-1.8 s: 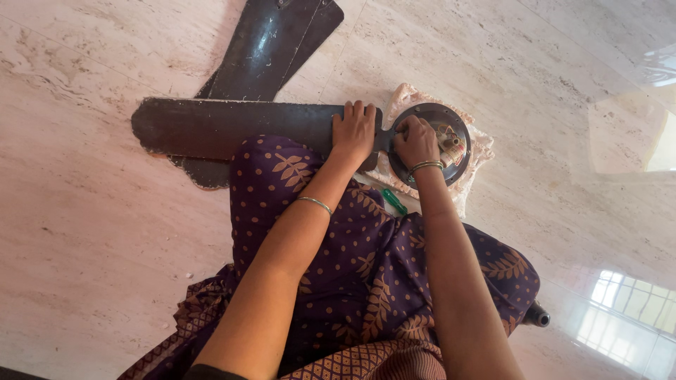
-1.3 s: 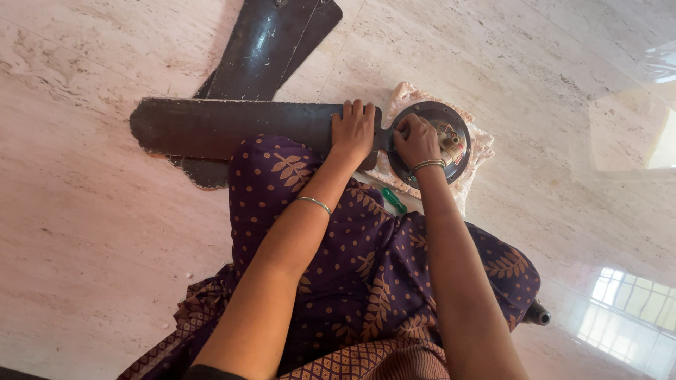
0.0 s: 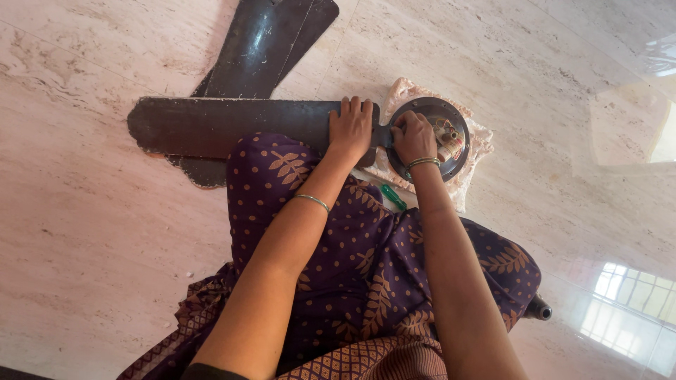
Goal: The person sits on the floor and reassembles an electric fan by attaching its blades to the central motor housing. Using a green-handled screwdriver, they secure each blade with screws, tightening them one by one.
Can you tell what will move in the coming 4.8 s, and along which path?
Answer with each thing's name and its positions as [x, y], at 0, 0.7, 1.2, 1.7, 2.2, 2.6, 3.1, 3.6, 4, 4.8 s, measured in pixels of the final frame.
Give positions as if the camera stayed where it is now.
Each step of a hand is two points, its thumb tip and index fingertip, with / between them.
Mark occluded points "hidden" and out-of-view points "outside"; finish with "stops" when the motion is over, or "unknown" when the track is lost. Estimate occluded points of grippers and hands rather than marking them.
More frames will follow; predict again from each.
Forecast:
dark brown fan blade: [250, 57] [250, 57] [250, 57] [250, 57] [268, 51] [262, 31] outside [362, 42] [366, 104] [386, 168]
round fan motor housing: [428, 139] [428, 141] [431, 140] [430, 141] [427, 140] [426, 139] [427, 138] [440, 148] stops
left hand: [367, 127]/[366, 102] [365, 126]/[367, 99] [366, 128]/[366, 106] [308, 80]/[277, 32] [271, 76]/[224, 50] [237, 37]/[228, 29] outside [356, 37]/[354, 40] [377, 101]/[377, 102] [405, 173]/[406, 175]
right hand: [394, 129]/[400, 126] [393, 130]/[400, 127] [394, 131]/[401, 128] [393, 132]/[399, 129] [391, 132]/[397, 131] [391, 135]/[396, 130] [391, 136]/[397, 129] [389, 163]/[399, 142] [436, 212]/[457, 194] [473, 214]/[524, 211]

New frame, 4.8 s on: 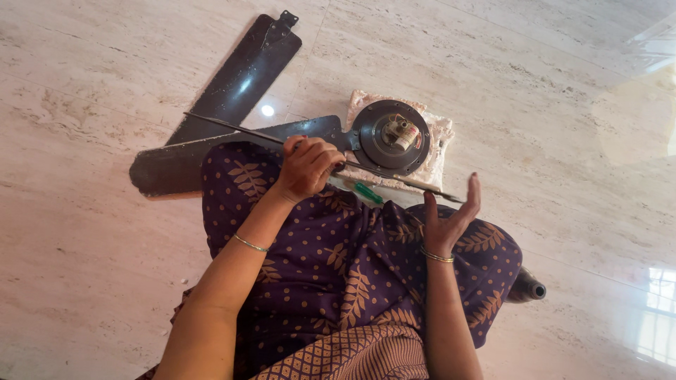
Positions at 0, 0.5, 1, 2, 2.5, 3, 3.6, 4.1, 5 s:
dark brown fan blade: [322, 155] [308, 144] [362, 88] [419, 72] [405, 40] [430, 21] [434, 35] [434, 46] [433, 49]
left hand: [338, 157]/[340, 158] [342, 163]/[347, 166] [355, 159]/[331, 126] [377, 174]/[372, 167] [382, 108]/[369, 92] [406, 52]/[397, 41] [413, 48]/[399, 44] [413, 62]/[394, 62] [412, 59]/[394, 65]
right hand: [424, 193]/[465, 181] [409, 205]/[412, 201] [438, 196]/[436, 197] [427, 191]/[421, 191] [422, 189]/[417, 180] [411, 192]/[404, 189] [408, 183]/[402, 181] [448, 160]/[450, 157] [436, 135]/[438, 132]

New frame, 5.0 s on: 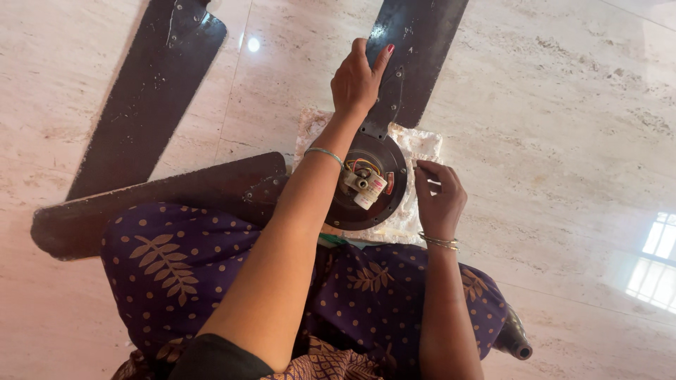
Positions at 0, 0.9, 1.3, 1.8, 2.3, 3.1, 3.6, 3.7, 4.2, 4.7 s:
right hand: [419, 170]/[422, 164] [382, 136]/[383, 132] [380, 136]/[383, 134] [381, 135]/[381, 132] [381, 139]/[383, 135] [381, 138]/[382, 135] [381, 141]/[385, 138] [382, 140]/[385, 138] [380, 141]/[386, 135] [449, 169]/[449, 167]

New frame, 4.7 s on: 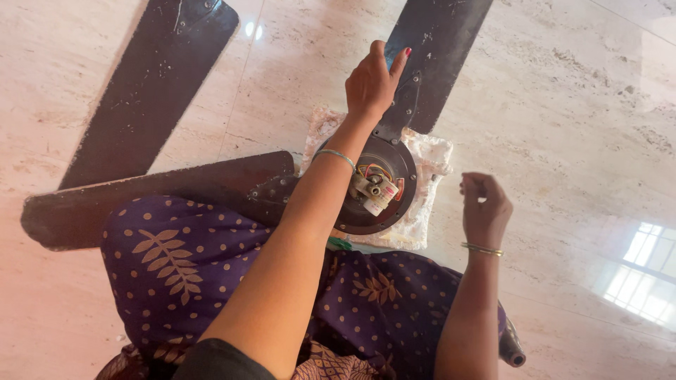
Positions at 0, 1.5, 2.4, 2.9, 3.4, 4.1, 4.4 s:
right hand: [462, 176]/[461, 174] [438, 189]/[439, 188] [383, 131]/[379, 127] [375, 129]/[386, 133] [380, 127]/[387, 129] stops

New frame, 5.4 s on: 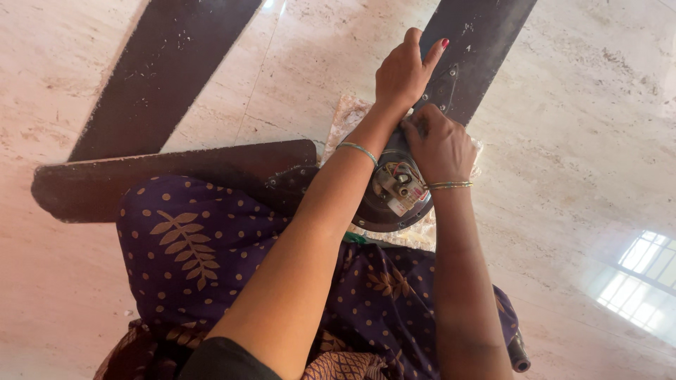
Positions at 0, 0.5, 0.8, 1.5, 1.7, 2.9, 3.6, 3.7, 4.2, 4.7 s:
dark brown fan blade: [478, 30] [477, 27] [471, 28] outside stops
green-handled screwdriver: [355, 237] [355, 237] [355, 237] [355, 237] [327, 232] [426, 181] [420, 159] [420, 158] [412, 144] [420, 129]
left hand: [441, 44]/[415, 38] [441, 41]/[414, 37] [438, 39]/[412, 37] [292, 182]/[275, 146] [282, 185]/[265, 156] [307, 184]/[302, 167] stops
right hand: [406, 123]/[416, 126] [442, 142]/[449, 153] [447, 242]/[449, 246] [368, 245]/[370, 235] [344, 231]/[333, 213] [445, 168]/[433, 159] [438, 151]/[426, 145] [437, 150]/[426, 144] [421, 129]/[435, 123] [432, 120]/[446, 97]

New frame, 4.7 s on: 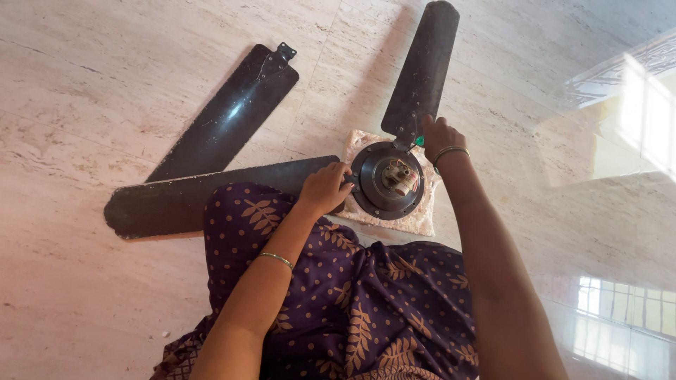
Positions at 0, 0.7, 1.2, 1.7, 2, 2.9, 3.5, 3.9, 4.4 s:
green-handled screwdriver: [419, 141] [418, 142] [416, 146] [418, 146] [411, 136] [413, 131] [415, 128] [417, 128] [410, 132]
right hand: [424, 140]/[429, 127] [416, 145]/[428, 137] [418, 147]/[427, 135] [421, 146]/[423, 139] [415, 140]/[413, 133] [417, 136]/[413, 129] stops

